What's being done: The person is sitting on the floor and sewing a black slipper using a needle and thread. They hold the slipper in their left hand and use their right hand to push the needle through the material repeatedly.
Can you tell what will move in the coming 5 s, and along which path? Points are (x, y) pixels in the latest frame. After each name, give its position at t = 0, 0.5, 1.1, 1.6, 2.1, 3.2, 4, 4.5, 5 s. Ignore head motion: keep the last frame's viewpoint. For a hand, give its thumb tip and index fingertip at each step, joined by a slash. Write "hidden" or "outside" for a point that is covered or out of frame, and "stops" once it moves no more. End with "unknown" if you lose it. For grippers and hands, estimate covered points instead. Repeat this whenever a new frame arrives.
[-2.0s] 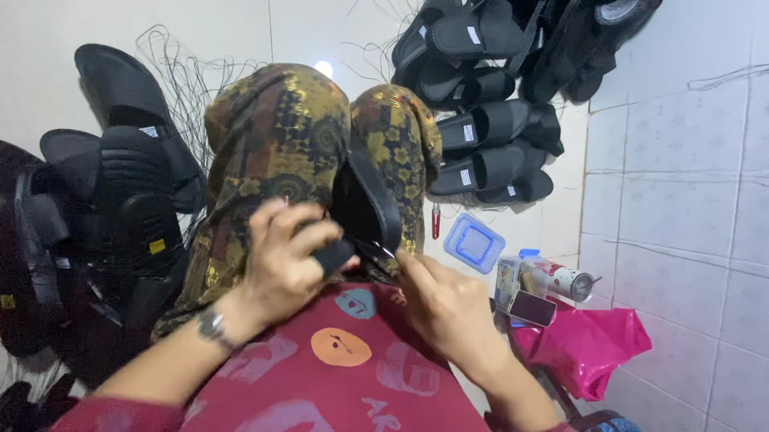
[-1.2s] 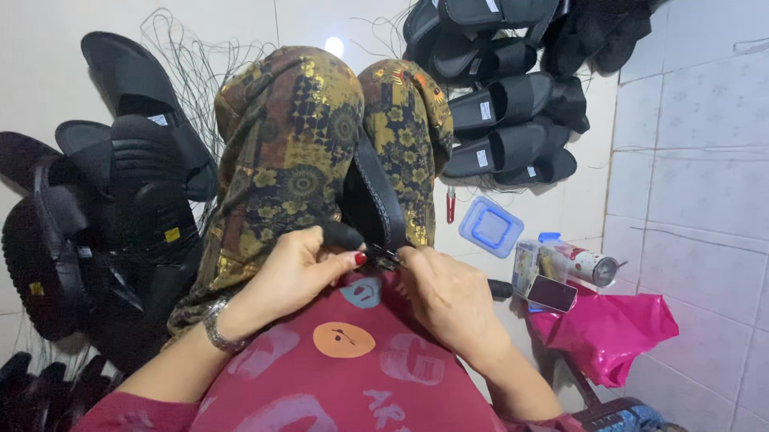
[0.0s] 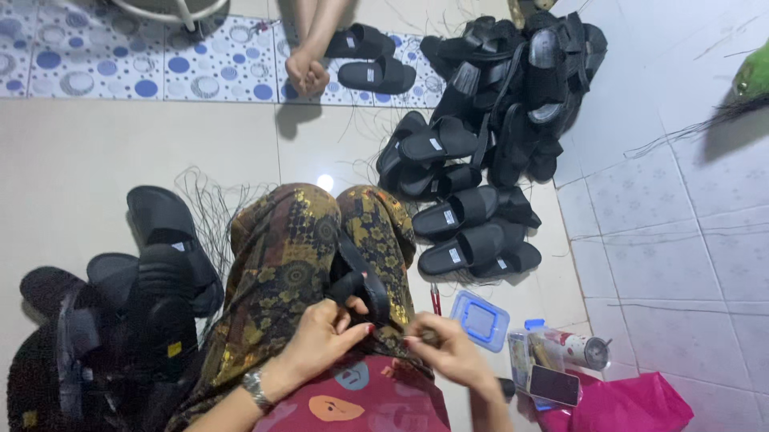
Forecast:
sewing awl needle: (423, 336) (392, 361) (703, 378) (551, 360) (399, 343) hidden hidden hidden (382, 328)
black sewing thread: (390, 335) (348, 359) (355, 331) (349, 330) (362, 328) (335, 333) hidden hidden (356, 328)
left hand: (368, 328)/(363, 319) (336, 360)/(326, 358) (184, 287)/(162, 286) (329, 329)/(311, 341) (343, 307)/(330, 318) (147, 284)/(118, 294) (369, 330)/(348, 316) (367, 325)/(353, 299) (346, 337)/(328, 341)
right hand: (406, 343)/(412, 346) (375, 367)/(356, 350) (671, 352)/(714, 352) (353, 339)/(377, 291) (375, 330)/(377, 340) (404, 342)/(379, 315) (404, 351)/(387, 313) (402, 338)/(377, 319) (399, 353)/(392, 336)

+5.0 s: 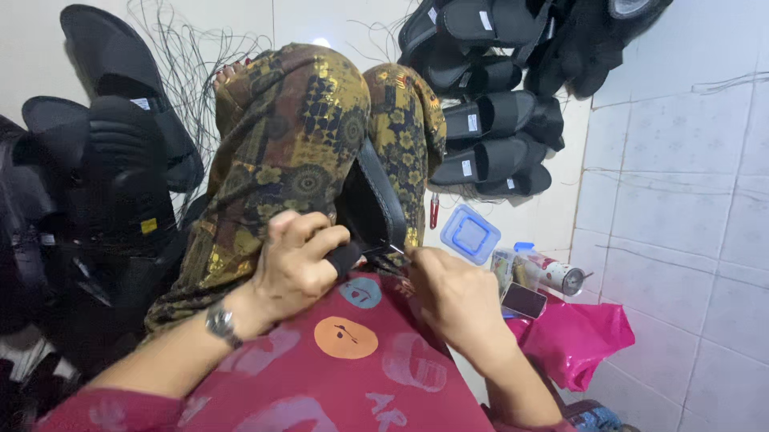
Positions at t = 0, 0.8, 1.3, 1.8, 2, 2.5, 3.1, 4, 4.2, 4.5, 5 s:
black slipper: (373, 204) (375, 190) (374, 194) (376, 193) (378, 192) (382, 189) (370, 194) (370, 194) (370, 194) (370, 194) (363, 113)
sewing awl needle: (400, 252) (395, 250) (430, 283) (438, 279) (441, 279) (441, 273) (405, 293) (641, 287) (684, 287) (622, 278) (518, 263)
black sewing thread: (371, 250) (380, 249) (399, 266) (391, 263) (395, 262) (397, 263) (364, 252) (352, 250) (346, 236) (358, 237) (366, 233)
left hand: (360, 259)/(336, 259) (359, 253)/(373, 244) (364, 268)/(357, 253) (369, 249)/(371, 212) (372, 250)/(369, 215) (377, 250)/(366, 203) (347, 254)/(333, 274) (311, 226)/(273, 257) (104, 140)/(93, 159) (348, 255)/(323, 247) (362, 243)/(335, 233)
right hand: (416, 282)/(411, 263) (411, 276)/(408, 256) (463, 317)/(432, 269) (409, 283)/(410, 279) (407, 281)/(409, 272) (410, 284)/(413, 289) (375, 291)/(363, 268) (447, 260)/(444, 244) (703, 266)/(702, 285) (484, 203)/(501, 170) (381, 193)/(390, 171)

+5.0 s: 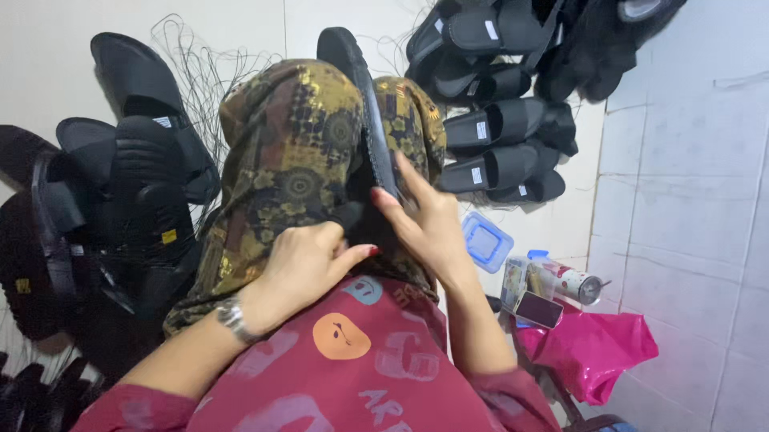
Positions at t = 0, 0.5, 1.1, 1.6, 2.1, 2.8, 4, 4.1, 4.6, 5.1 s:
black slipper: (364, 126) (366, 131) (373, 139) (373, 132) (375, 134) (376, 134) (379, 154) (378, 151) stops
sewing awl needle: (523, 271) (416, 256) hidden hidden hidden hidden (401, 255) (398, 254) stops
black sewing thread: (370, 241) (377, 238) (338, 226) (369, 242) hidden hidden (371, 255) (369, 254) (372, 250) (380, 258)
left hand: (367, 250)/(341, 241) (364, 207)/(333, 224) (194, 214)/(197, 234) (367, 269)/(347, 222) (376, 248)/(358, 231) (375, 240)/(371, 200) (349, 261)/(353, 249) (344, 258)/(347, 245) (357, 278)/(334, 278) (367, 267)/(378, 251)
right hand: (384, 202)/(393, 181) (390, 241)/(389, 252) (422, 304)/(397, 277) (425, 266)/(402, 235) (423, 280)/(401, 236) (409, 256)/(391, 242) (420, 288)/(415, 258) (408, 284)/(411, 255) (411, 288)/(409, 257) (402, 287)/(406, 257)

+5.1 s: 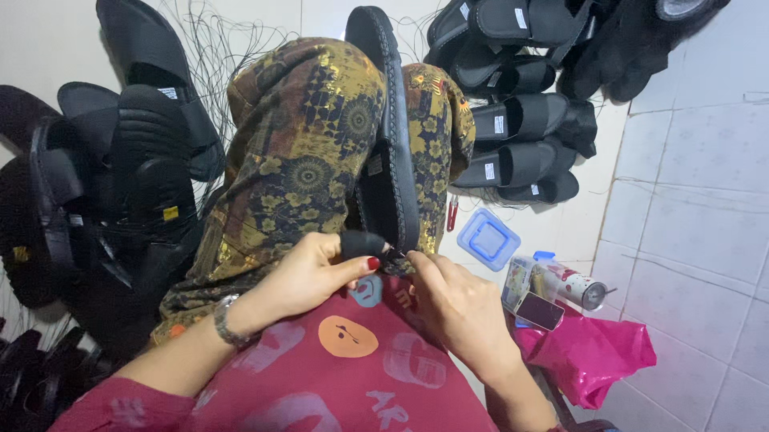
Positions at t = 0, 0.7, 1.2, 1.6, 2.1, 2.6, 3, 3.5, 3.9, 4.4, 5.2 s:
sewing awl needle: (401, 256) (400, 255) (439, 293) (443, 292) (445, 286) (725, 342) (430, 277) (425, 261) (389, 327) hidden hidden
black sewing thread: (387, 256) (387, 263) (402, 273) (403, 273) (382, 279) (359, 240) (380, 265) (385, 241) (361, 262) (363, 256) hidden
left hand: (373, 264)/(385, 248) (370, 279)/(378, 270) (380, 257)/(382, 228) (381, 257)/(385, 222) (356, 277)/(337, 269) (122, 142)/(85, 108) (360, 258)/(327, 266) (374, 212)/(349, 223) (318, 250)/(337, 255) (324, 246)/(285, 225) (385, 250)/(383, 208)
right hand: (407, 287)/(414, 256) (410, 291)/(405, 255) (416, 299)/(420, 291) (416, 292)/(416, 293) (425, 291)/(413, 279) (702, 318)/(736, 336) (405, 270)/(409, 253) (395, 246)/(394, 254) (381, 336)/(360, 311) (428, 280)/(405, 246) (430, 284)/(405, 244)

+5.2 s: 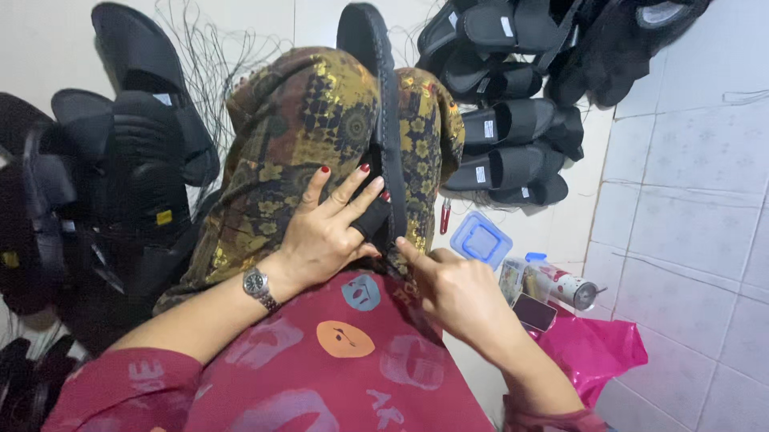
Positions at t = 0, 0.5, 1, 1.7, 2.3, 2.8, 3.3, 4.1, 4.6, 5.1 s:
sewing awl needle: hidden (389, 242) (395, 254) (401, 264) (442, 287) (446, 283) (455, 279) (675, 307) (434, 283) (467, 275)
black sewing thread: hidden hidden (383, 255) (392, 261) (401, 267) (405, 268) (419, 265) (334, 237) (382, 272) (377, 262)
left hand: (381, 250)/(379, 209) (380, 249)/(378, 206) (359, 289)/(370, 280) (395, 267)/(371, 253) (377, 259)/(379, 227) (380, 253)/(378, 227) (392, 254)/(381, 234) (182, 152)/(146, 206) (356, 261)/(346, 241) (183, 185)/(166, 185)
right hand: (426, 282)/(400, 244) (402, 261)/(393, 246) (399, 289)/(412, 272) (419, 295)/(413, 259) (425, 285)/(419, 279) (411, 286)/(413, 289) (434, 277)/(439, 289) (699, 299)/(718, 313) (411, 290)/(412, 252) (434, 256)/(440, 224)

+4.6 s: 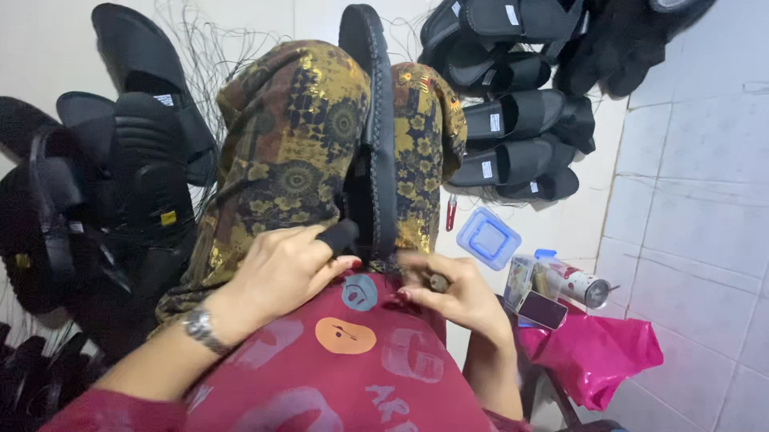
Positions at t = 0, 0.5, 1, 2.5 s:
sewing awl needle: (433, 281) (466, 272) (414, 268) hidden
black sewing thread: (379, 270) (374, 259) (369, 249) hidden
left hand: (351, 258)/(341, 238) (176, 184)/(159, 184) (354, 222)/(325, 237) (372, 257)/(356, 235)
right hand: (409, 288)/(410, 249) (432, 252)/(438, 220) (385, 256)/(388, 262) (400, 285)/(398, 238)

